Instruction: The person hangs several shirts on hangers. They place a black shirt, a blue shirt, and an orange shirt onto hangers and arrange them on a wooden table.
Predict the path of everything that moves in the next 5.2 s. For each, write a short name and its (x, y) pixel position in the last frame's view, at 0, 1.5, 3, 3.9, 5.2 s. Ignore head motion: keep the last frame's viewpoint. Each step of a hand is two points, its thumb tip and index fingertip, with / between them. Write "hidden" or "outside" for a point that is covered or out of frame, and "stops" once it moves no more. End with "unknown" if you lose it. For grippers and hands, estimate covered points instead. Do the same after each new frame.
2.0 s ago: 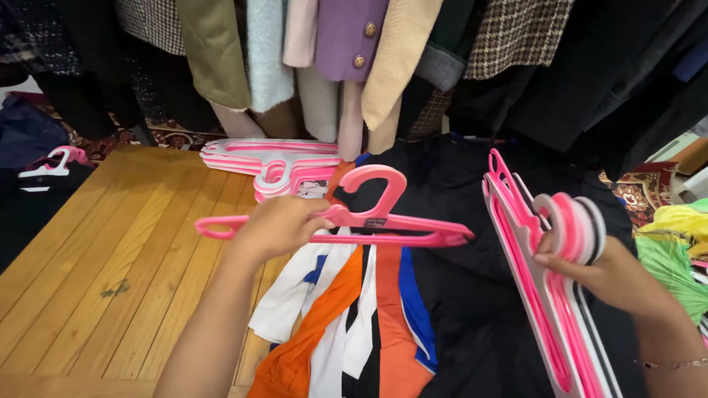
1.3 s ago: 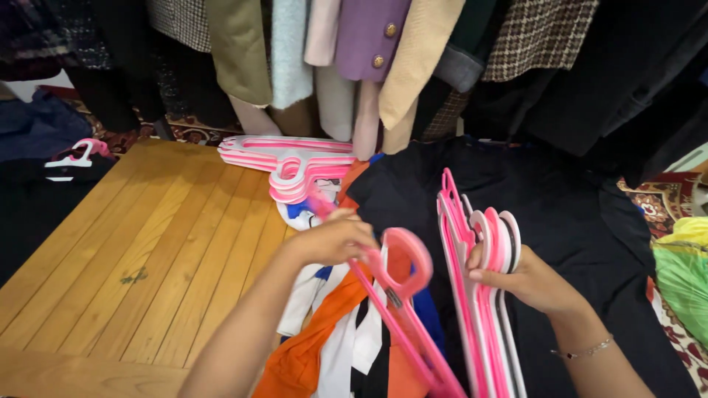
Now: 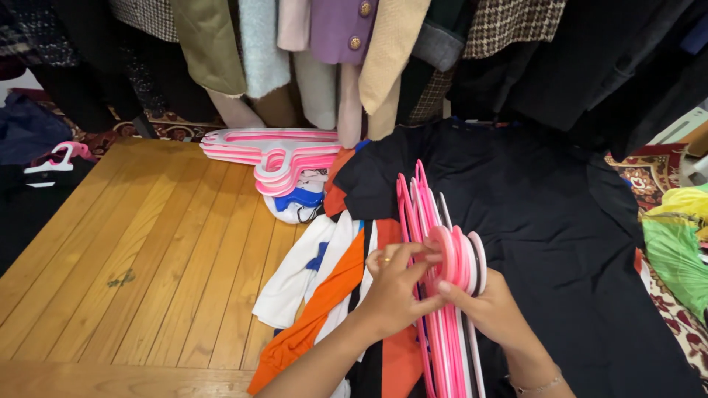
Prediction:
bunch of pink, white and black hangers: (449, 290) (273, 280) (276, 271) outside outside
left hand: (449, 296)/(441, 260) (284, 244)/(282, 238) (304, 232)/(300, 229) outside outside
right hand: (439, 284)/(433, 258) (427, 333)/(418, 315) (301, 355)/(304, 306) outside outside

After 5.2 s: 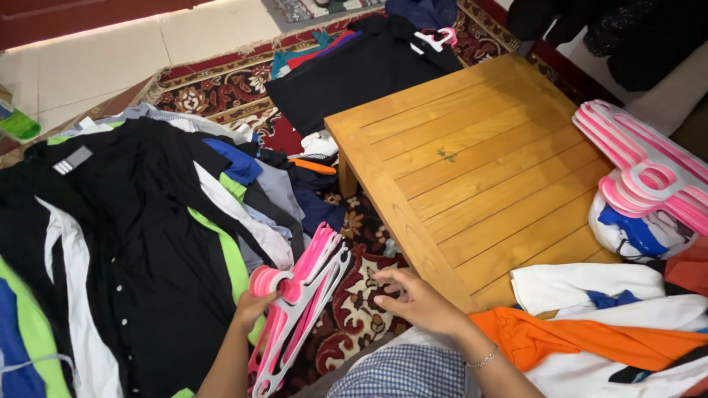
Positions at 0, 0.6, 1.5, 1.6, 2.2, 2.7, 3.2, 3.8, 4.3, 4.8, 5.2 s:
bunch of pink, white and black hangers: (299, 304) (308, 296) (376, 262) stops
black T-shirt: (680, 381) (680, 381) (680, 381) (680, 381) (680, 381) (680, 381) outside outside outside outside outside
left hand: (282, 291)/(268, 299) (260, 252)/(240, 296) outside outside outside outside outside outside (673, 169)/(669, 146) (540, 245)/(564, 240) (522, 249)/(527, 256)
right hand: (377, 300)/(371, 281) (412, 260)/(403, 249) outside outside outside outside outside outside outside outside outside

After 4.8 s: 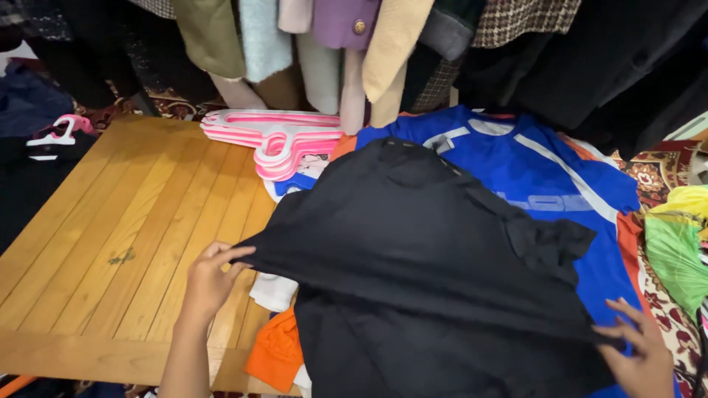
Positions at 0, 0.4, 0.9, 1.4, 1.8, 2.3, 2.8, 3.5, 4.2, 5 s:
black T-shirt: (431, 298) (421, 322) (419, 321) (342, 270) (342, 270) (342, 270) (342, 270) (342, 270) (400, 297) (393, 300)
white hanger: (278, 125) (278, 125) (278, 125) (278, 125) (278, 125) (264, 122) (209, 155) (436, 218) (489, 235) (417, 221)
left hand: (246, 264)/(253, 248) (232, 284)/(239, 286) (240, 300)/(248, 300) (270, 185)/(277, 168) (270, 174)/(276, 155) (268, 161)/(272, 156) (184, 150)/(200, 145) (361, 183)/(372, 165) (349, 219)/(358, 197) (378, 237)/(381, 193)
right hand: (601, 341)/(595, 329) (589, 355)/(586, 357) (545, 333)/(563, 345) (360, 229)/(364, 217) (295, 194)/(291, 173) (288, 181)/(284, 150) (257, 170)/(252, 140) (435, 210)/(456, 193) (490, 225)/(509, 219) (398, 202)/(420, 188)

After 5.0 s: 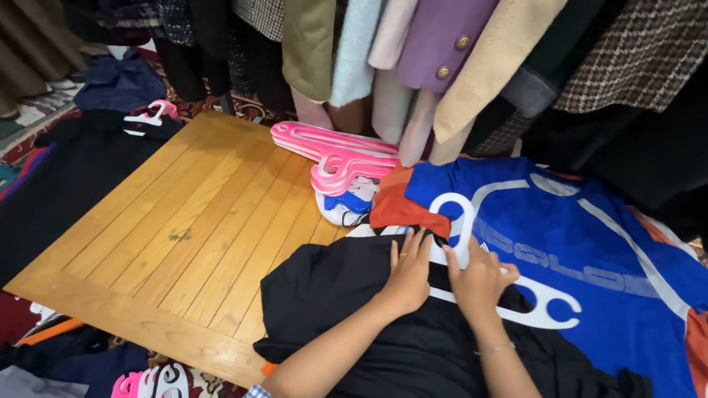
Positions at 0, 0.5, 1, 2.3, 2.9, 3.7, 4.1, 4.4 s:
black T-shirt: (420, 348) (407, 347) (416, 339) (421, 352) (428, 362) (425, 356) (419, 349) (432, 354)
white hanger: (459, 271) (445, 264) (417, 235) (420, 257) (468, 280) (484, 268) (472, 256) (470, 261)
left hand: (417, 279)/(428, 236) (403, 248)/(408, 215) (377, 249)/(371, 232) (377, 260)/(379, 240) (420, 280)/(424, 260) (402, 251)/(397, 244) (391, 239)/(390, 223) (378, 230)/(380, 221)
right hand: (444, 248)/(469, 239) (441, 252)/(457, 238) (491, 265)/(497, 264) (517, 321)/(520, 289) (477, 304)/(483, 260) (505, 285)/(510, 268) (510, 277)/(519, 263) (545, 314)/(550, 300)

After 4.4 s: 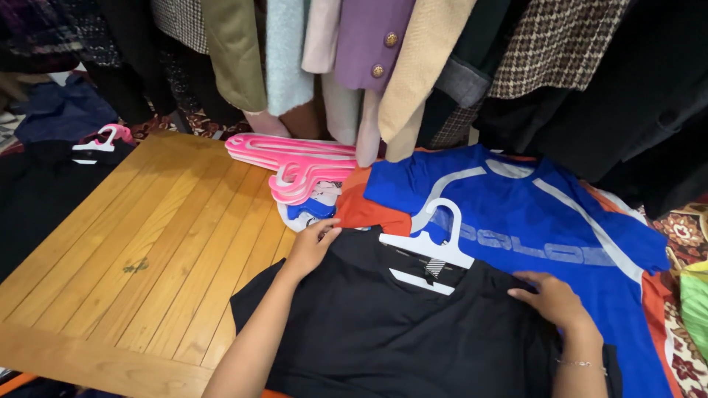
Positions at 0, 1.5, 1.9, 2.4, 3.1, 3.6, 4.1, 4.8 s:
black T-shirt: (404, 345) (394, 338) (385, 332) (336, 297) (238, 281) (167, 278) (158, 272) (155, 262)
white hanger: (435, 249) (439, 241) (396, 215) (288, 196) (182, 157) (169, 140) (157, 161) (178, 148)
left hand: (338, 229)/(341, 220) (329, 221)/(333, 225) (294, 287)/(298, 288) (251, 340)/(265, 313) (150, 325)/(170, 311) outside (132, 306)/(98, 295) (130, 291)/(104, 276)
right hand: (508, 290)/(513, 276) (481, 299)/(492, 251) (436, 270)/(446, 222) (343, 235)/(343, 190) (226, 200)/(240, 160) (201, 180)/(228, 152) (184, 195)/(204, 178) (206, 180)/(230, 164)

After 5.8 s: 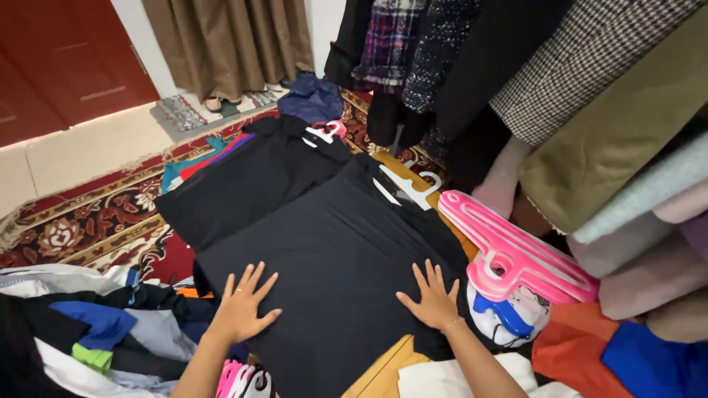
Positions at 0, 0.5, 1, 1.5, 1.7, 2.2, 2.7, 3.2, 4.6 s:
blue sports shirt: (662, 367) (662, 367) (662, 367) (662, 367) (662, 367) (662, 367) (662, 367) (662, 367) outside
left hand: (279, 312)/(276, 274) (329, 320)/(318, 291) (332, 322)/(322, 289) (329, 325)/(319, 298) (327, 331)/(320, 298) (335, 369)/(339, 342) outside/(349, 371) outside (597, 381)/(584, 380)
right hand: (398, 293)/(415, 265) (425, 245)/(423, 230) (438, 241)/(435, 224) (442, 241)/(439, 221) (443, 253)/(440, 225) (406, 350)/(404, 317) (446, 384)/(439, 355) outside outside

